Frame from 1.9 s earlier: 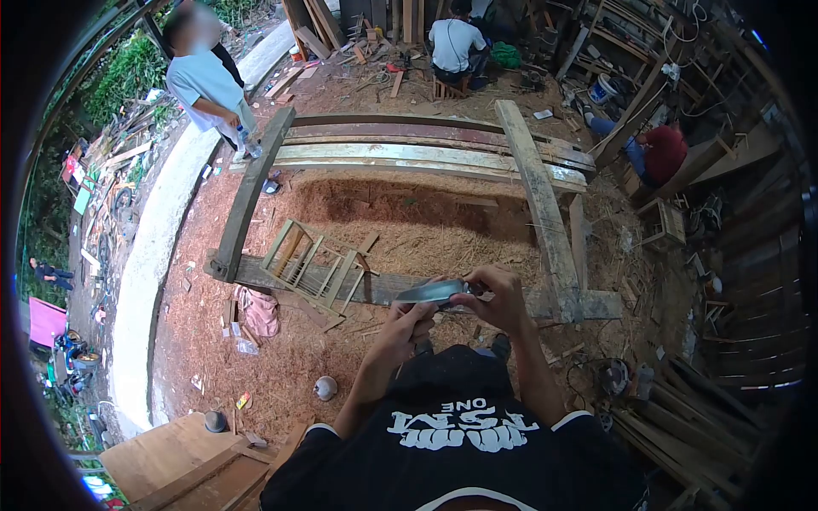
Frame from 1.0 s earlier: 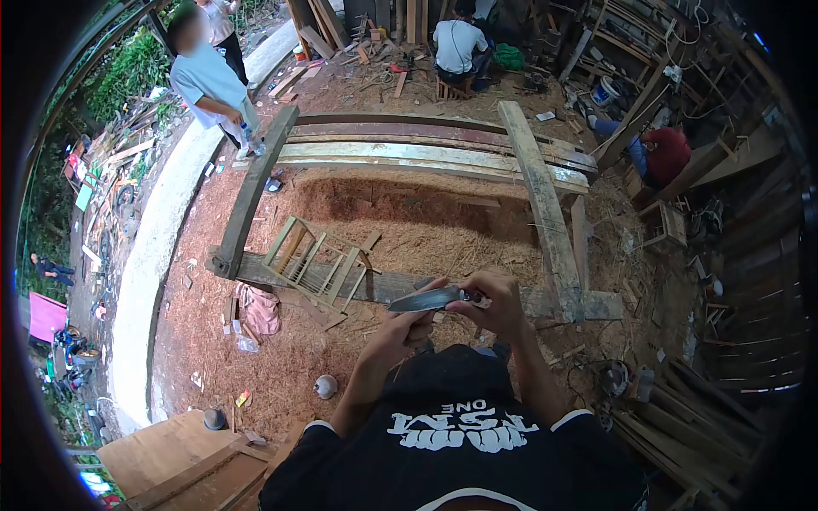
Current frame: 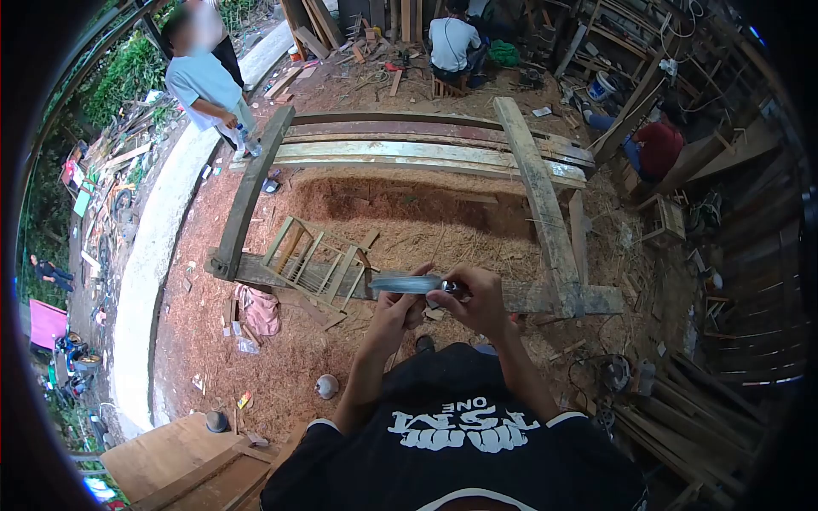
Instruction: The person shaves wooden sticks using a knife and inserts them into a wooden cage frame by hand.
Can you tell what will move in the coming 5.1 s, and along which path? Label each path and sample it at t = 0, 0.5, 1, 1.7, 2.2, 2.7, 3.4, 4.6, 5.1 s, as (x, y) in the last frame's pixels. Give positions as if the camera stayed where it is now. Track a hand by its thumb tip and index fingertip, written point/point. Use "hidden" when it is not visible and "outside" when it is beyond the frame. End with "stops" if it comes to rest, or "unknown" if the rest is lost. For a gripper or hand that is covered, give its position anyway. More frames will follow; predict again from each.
steel knife with dark handle: (422, 284) (445, 276) (471, 251) (450, 272) (459, 257) (480, 252) (557, 202) (579, 177) (576, 177)
thin wooden stick: (431, 262) (424, 291) (447, 267) (443, 269) (441, 270) (494, 236) (551, 198) (578, 167) (569, 163)
left hand: (418, 287)/(425, 266) (421, 293)/(427, 298) (438, 274)/(446, 279) (439, 286)/(448, 288) (436, 279)/(444, 281) (468, 265)/(469, 276) (546, 211)/(548, 205) (573, 182)/(571, 176) (566, 178)/(568, 177)
right hand: (429, 298)/(449, 286) (446, 289)/(467, 275) (467, 268)/(487, 263) (457, 281)/(476, 273) (456, 271)/(479, 264) (485, 264)/(506, 249) (564, 213)/(575, 210) (584, 183)/(590, 179) (579, 176)/(587, 179)

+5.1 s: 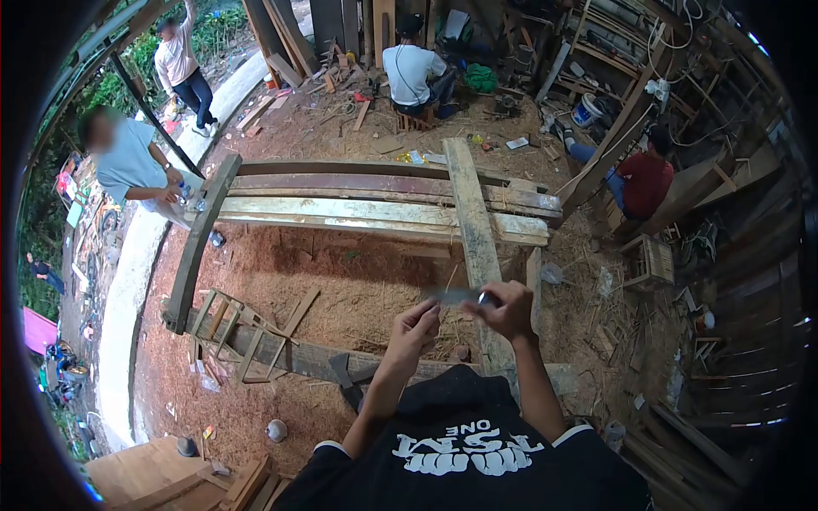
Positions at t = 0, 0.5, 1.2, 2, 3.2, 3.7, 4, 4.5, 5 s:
steel knife with dark handle: (465, 296) (445, 327) (456, 324) (453, 317) (520, 265) (440, 322) (459, 310) (517, 274) (439, 317)
thin wooden stick: (447, 284) (432, 310) (432, 308) (452, 295) (453, 314) (455, 303) (447, 293) (434, 304) (453, 294)
left hand: (433, 310)/(444, 304) (420, 331)/(426, 312) (419, 333)/(427, 316) (435, 317)/(444, 301) (436, 332)/(447, 314) (441, 322)/(447, 305) (431, 319)/(440, 299) (419, 327)/(428, 313) (434, 318)/(442, 303)
right hand: (465, 299)/(488, 294) (444, 337)/(463, 324) (453, 336)/(473, 334) (451, 326)/(471, 322) (522, 274)/(529, 287) (441, 335)/(467, 326) (456, 322)/(482, 315) (518, 283)/(534, 299) (439, 329)/(465, 317)

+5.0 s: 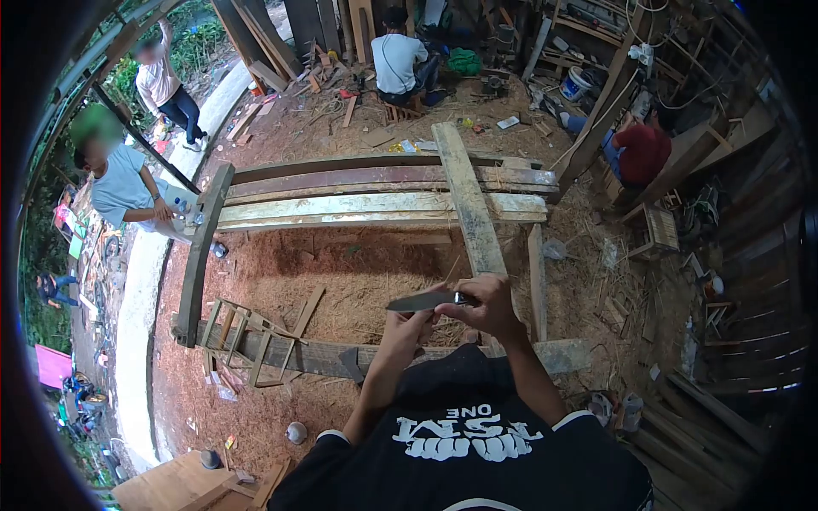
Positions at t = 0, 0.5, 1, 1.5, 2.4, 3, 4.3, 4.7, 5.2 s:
steel knife with dark handle: (435, 300) (478, 265) (440, 295) (506, 250) (497, 247) (466, 292) (424, 296) (438, 282) (440, 284)
thin wooden stick: (447, 276) (439, 274) (450, 271) (441, 278) (439, 285) (386, 235) (436, 257) (450, 232) (461, 234)
left hand: (430, 302)/(438, 286) (427, 293)/(434, 281) (432, 302)/(439, 285) (428, 304)/(435, 290) (424, 310)/(430, 295) (423, 282)/(433, 265) (425, 298)/(430, 286) (431, 291)/(435, 279) (422, 290)/(430, 288)
right hand: (435, 312)/(461, 298) (481, 275)/(497, 285) (441, 307)/(466, 295) (510, 264)/(522, 275) (501, 259)/(510, 267) (451, 294)/(459, 305) (427, 306)/(445, 295) (440, 295)/(463, 280) (441, 296)/(462, 286)

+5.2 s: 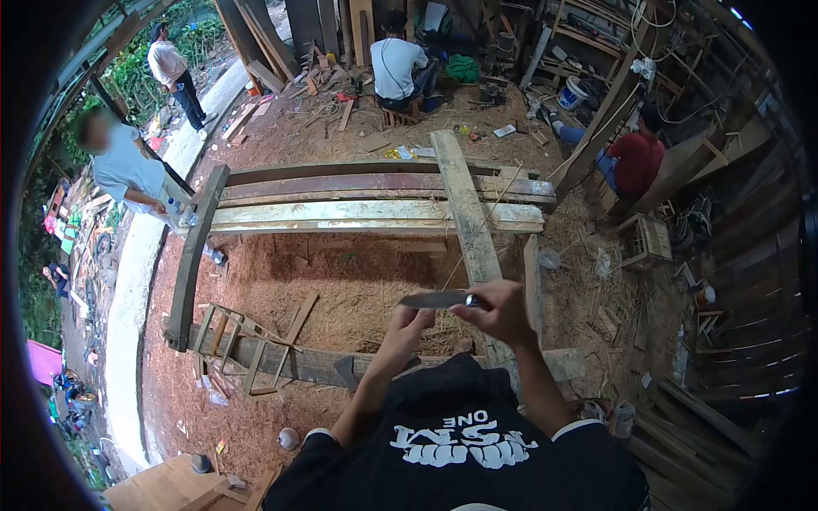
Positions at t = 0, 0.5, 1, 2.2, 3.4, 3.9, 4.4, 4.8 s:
steel knife with dark handle: (447, 300) (441, 321) (446, 313) (496, 279) (463, 280) (471, 276) (468, 276) (456, 288)
thin wooden stick: (468, 249) (464, 276) (459, 284) (458, 314) (477, 250) (467, 265) (473, 268) (464, 264)
left hand: (428, 305)/(436, 303) (443, 324)/(450, 317) (443, 321)/(455, 321) (448, 331)/(455, 327) (456, 299)/(463, 296) (450, 308)/(462, 307) (456, 312)/(463, 300) (452, 298)/(461, 298)
right hand: (449, 313)/(469, 301) (447, 335)/(466, 316) (452, 327)/(470, 314) (495, 292)/(515, 290) (468, 293)/(471, 271) (475, 290)/(481, 270) (475, 291)/(470, 267) (464, 301)/(460, 282)

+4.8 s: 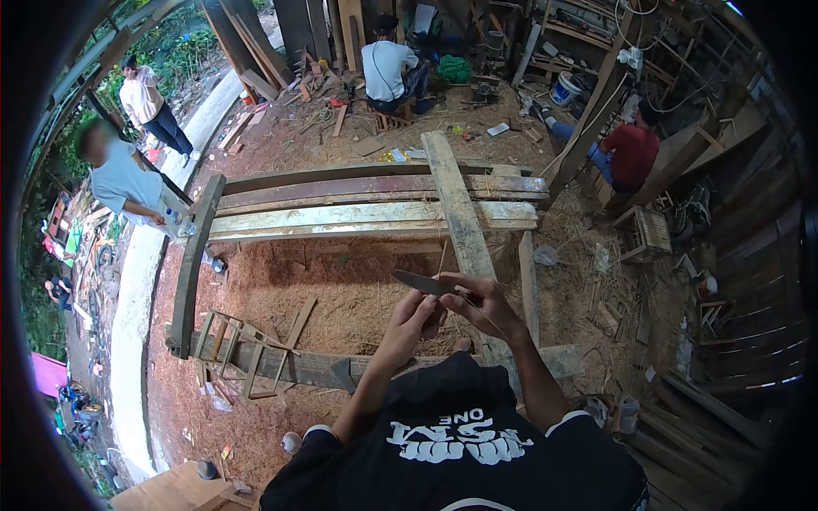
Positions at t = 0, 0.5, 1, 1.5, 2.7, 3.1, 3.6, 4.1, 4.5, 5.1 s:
steel knife with dark handle: (435, 286) (439, 291) (440, 287) (417, 319) (420, 357) (363, 399) (531, 379) (475, 391) (597, 334) (557, 392)
thin wooden stick: (442, 262) (443, 269) (444, 267) (434, 295) (411, 336) (354, 404) (360, 398) (485, 375) (531, 388) (548, 381)
left hand: (430, 296)/(440, 296) (432, 302)/(438, 300) (430, 297)/(438, 294) (418, 330)/(426, 330) (396, 362)/(406, 364) (361, 403)/(366, 400) (340, 408)/(351, 414) (468, 392)/(473, 397) (523, 392)/(527, 397) (557, 392)/(559, 396)
right hand: (443, 299)/(439, 280) (441, 301)/(451, 280) (441, 297)/(455, 291) (420, 331)/(435, 327) (417, 373)/(443, 372) (359, 414)/(395, 407) (515, 395)/(523, 403) (471, 405)/(489, 404) (597, 342)/(598, 347) (564, 401)/(568, 388)

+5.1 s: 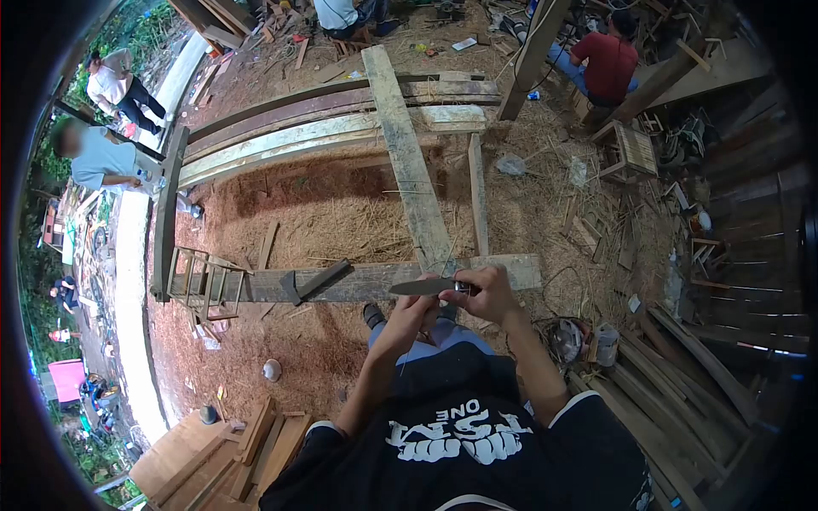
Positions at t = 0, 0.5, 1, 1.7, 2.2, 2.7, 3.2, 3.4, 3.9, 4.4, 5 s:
steel knife with dark handle: (435, 286) (542, 224) (453, 281) (570, 200) (451, 276) (552, 201) (456, 258) (523, 200) (522, 244) (450, 269) (477, 257)
thin wooden stick: (423, 271) (432, 270) (448, 294) (446, 295) (450, 289) (433, 260) (468, 235) (458, 258) (479, 263) (454, 284) (456, 279)
left hand: (434, 286)/(441, 292) (423, 288)/(432, 291) (451, 285)/(458, 267) (437, 302)/(452, 286) (451, 283)/(459, 284) (428, 278)/(438, 258) (453, 272)/(463, 249) (445, 283)/(455, 258) (466, 285)/(477, 266) (446, 289)/(455, 274) (449, 296)/(460, 293)
right hand: (439, 297)/(456, 284) (543, 239)/(540, 240) (457, 299)/(480, 288) (561, 217)/(564, 224) (456, 296)/(482, 278) (556, 220)/(555, 225) (462, 276)/(481, 261) (518, 217)/(525, 221) (499, 237)/(495, 240) (458, 285)/(469, 280) (474, 283)/(494, 278)

